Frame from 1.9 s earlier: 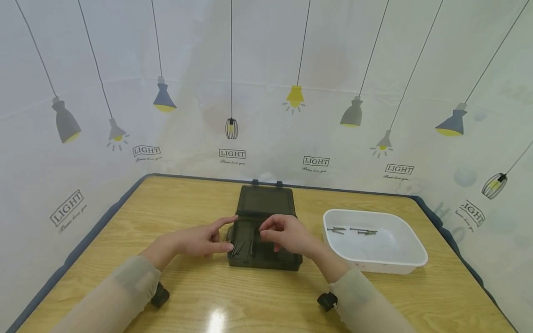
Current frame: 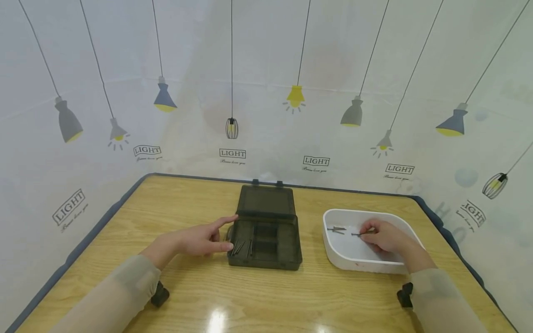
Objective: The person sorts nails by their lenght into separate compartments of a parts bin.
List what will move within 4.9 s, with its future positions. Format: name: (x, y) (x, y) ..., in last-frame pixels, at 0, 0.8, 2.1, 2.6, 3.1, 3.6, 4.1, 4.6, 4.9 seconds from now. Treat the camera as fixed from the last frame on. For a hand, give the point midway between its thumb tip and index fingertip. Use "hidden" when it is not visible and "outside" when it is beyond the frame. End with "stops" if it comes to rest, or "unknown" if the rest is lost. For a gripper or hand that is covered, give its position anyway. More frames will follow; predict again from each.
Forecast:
long nail: (362, 233) (365, 234) (336, 210) (286, 219) (255, 236) (243, 242) (245, 246) hidden hidden
right hand: (357, 233) (357, 234) (331, 211) (287, 220) (257, 230) (249, 230) (275, 217) (335, 225) (334, 228)

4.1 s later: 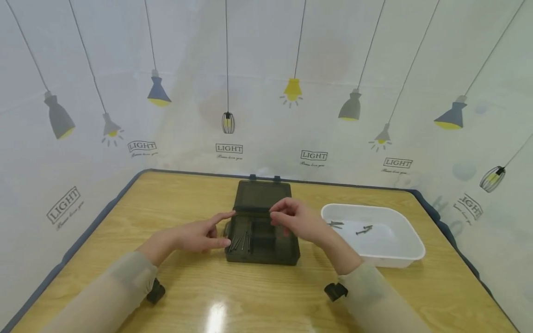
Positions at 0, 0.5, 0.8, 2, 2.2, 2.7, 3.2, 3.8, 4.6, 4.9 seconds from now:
long nail: (333, 224) (333, 224) (333, 224) (338, 220) (338, 212) (290, 216) (249, 233) (244, 237) hidden hidden
right hand: (273, 214) (333, 220) (332, 224) (336, 219) (333, 212) (291, 213) (252, 225) (248, 226) (321, 201) (348, 218)

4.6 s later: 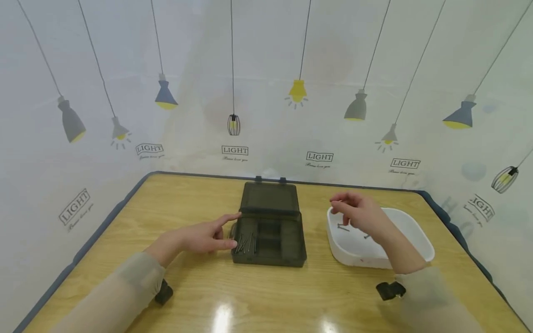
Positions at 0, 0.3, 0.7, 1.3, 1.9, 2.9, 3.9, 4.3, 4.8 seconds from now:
short nail: (367, 237) (367, 237) (367, 237) (369, 236) (357, 217) (307, 216) (284, 240) stops
right hand: (327, 203) (354, 219) (364, 233) (363, 235) (352, 217) (305, 212) (333, 199) (368, 221) (371, 229)

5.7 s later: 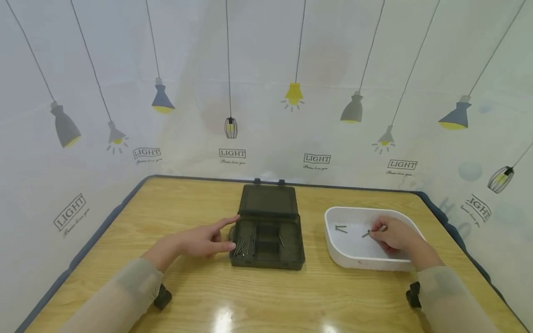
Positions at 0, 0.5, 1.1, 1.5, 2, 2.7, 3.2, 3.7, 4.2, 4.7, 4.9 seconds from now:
short nail: (371, 232) (370, 232) (366, 224) (352, 221) (333, 221) (316, 216) (304, 223) (282, 244) stops
right hand: (368, 232) (368, 234) (363, 226) (349, 220) (329, 215) (311, 216) (300, 224) (336, 212) (358, 228) stops

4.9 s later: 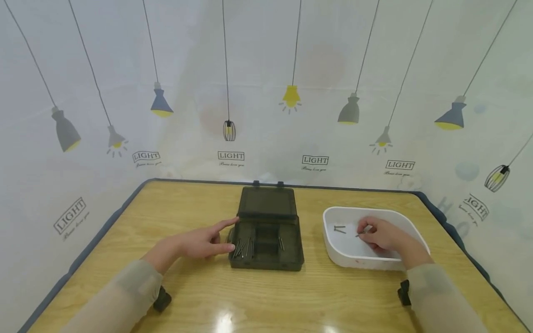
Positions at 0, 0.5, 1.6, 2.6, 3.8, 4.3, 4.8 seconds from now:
short nail: (360, 234) (360, 234) (354, 223) (313, 223) (284, 237) stops
right hand: (356, 232) (357, 233) (351, 222) (310, 217) (294, 215) (333, 209) (342, 229)

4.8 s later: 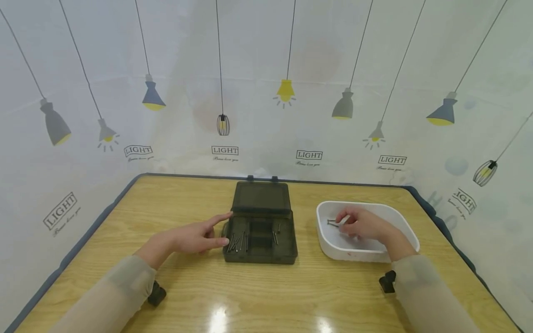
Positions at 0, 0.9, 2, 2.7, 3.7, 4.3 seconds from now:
short nail: (333, 225) (333, 225) (335, 229) (326, 212) (282, 224) (278, 236)
right hand: (335, 223) (329, 226) (332, 226) (322, 209) (284, 220) (307, 208)

